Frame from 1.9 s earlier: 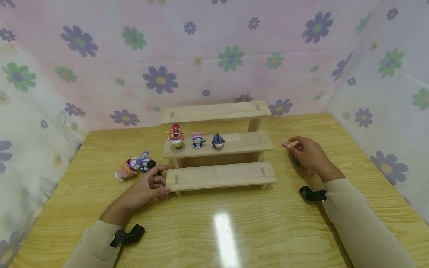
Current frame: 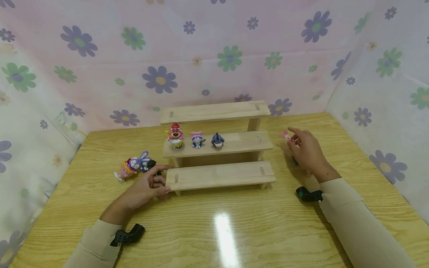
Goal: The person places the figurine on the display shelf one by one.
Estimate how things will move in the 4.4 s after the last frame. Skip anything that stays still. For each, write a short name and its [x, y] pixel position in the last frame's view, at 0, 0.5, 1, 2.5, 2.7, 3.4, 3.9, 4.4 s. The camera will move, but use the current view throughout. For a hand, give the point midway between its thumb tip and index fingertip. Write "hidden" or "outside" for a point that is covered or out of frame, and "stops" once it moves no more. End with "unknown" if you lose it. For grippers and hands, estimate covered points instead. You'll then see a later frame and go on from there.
pink Piglet figurine: [288, 138] [289, 131] [281, 127] [251, 124] [249, 126] [240, 137] stops
right hand: [292, 135] [293, 127] [284, 126] [255, 121] [252, 122] [241, 135] stops

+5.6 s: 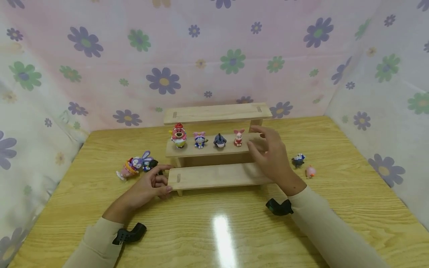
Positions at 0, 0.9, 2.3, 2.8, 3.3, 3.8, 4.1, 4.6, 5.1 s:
shark-hooded Doraemon figurine: [298, 160] [298, 160] [291, 163] [291, 163] [294, 143] [282, 134] [272, 133] [261, 133] [259, 134]
right hand: [254, 135] [301, 147] [296, 159] [293, 163] [297, 143] [286, 133] [275, 131] [264, 131] [262, 133]

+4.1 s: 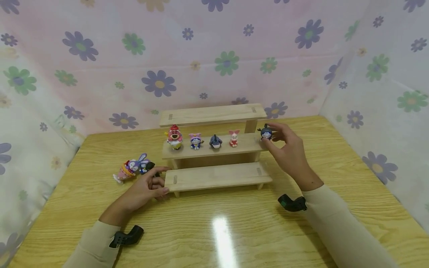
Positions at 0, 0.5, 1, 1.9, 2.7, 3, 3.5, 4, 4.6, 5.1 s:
shark-hooded Doraemon figurine: [266, 133] [256, 133] stops
right hand: [269, 131] [258, 131] [257, 133] [261, 131] [286, 147] [301, 155] [309, 166] [306, 171] [309, 173] [300, 169]

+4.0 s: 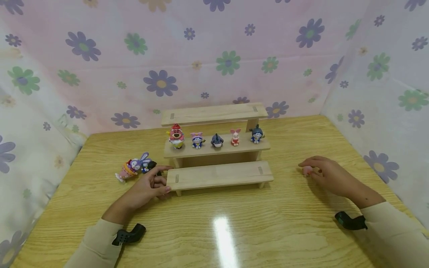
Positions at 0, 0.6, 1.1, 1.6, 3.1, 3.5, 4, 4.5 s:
small round pink figurine: [308, 171] [311, 171] [302, 167] [284, 165] [263, 164] stops
right hand: [307, 170] [309, 172] [301, 168] [285, 166] [263, 167] stops

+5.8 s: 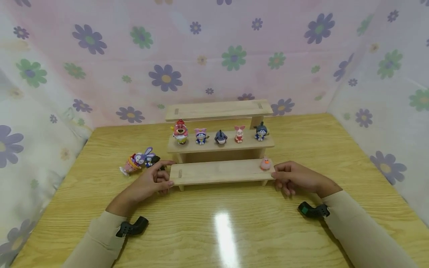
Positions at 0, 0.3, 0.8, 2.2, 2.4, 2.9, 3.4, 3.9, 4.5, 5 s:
purple rabbit figurine: [135, 162] [135, 162] [135, 162] [135, 160] [133, 158] [127, 144] [143, 143] [182, 144] [217, 148] [236, 154]
left hand: [177, 172] [165, 161] [141, 151] [142, 159] [140, 156] [133, 142] [151, 140] [189, 143] [226, 146] [247, 152]

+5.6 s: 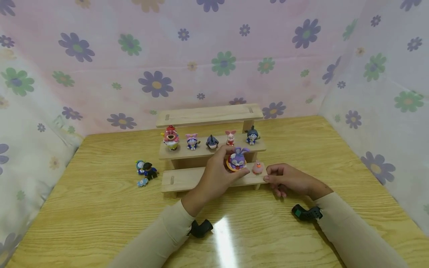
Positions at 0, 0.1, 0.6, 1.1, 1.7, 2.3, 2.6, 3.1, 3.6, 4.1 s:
left hand: [248, 161] [249, 163] [251, 167] [251, 166] [250, 165] [217, 168] [191, 165] [147, 152] [150, 159] [153, 166]

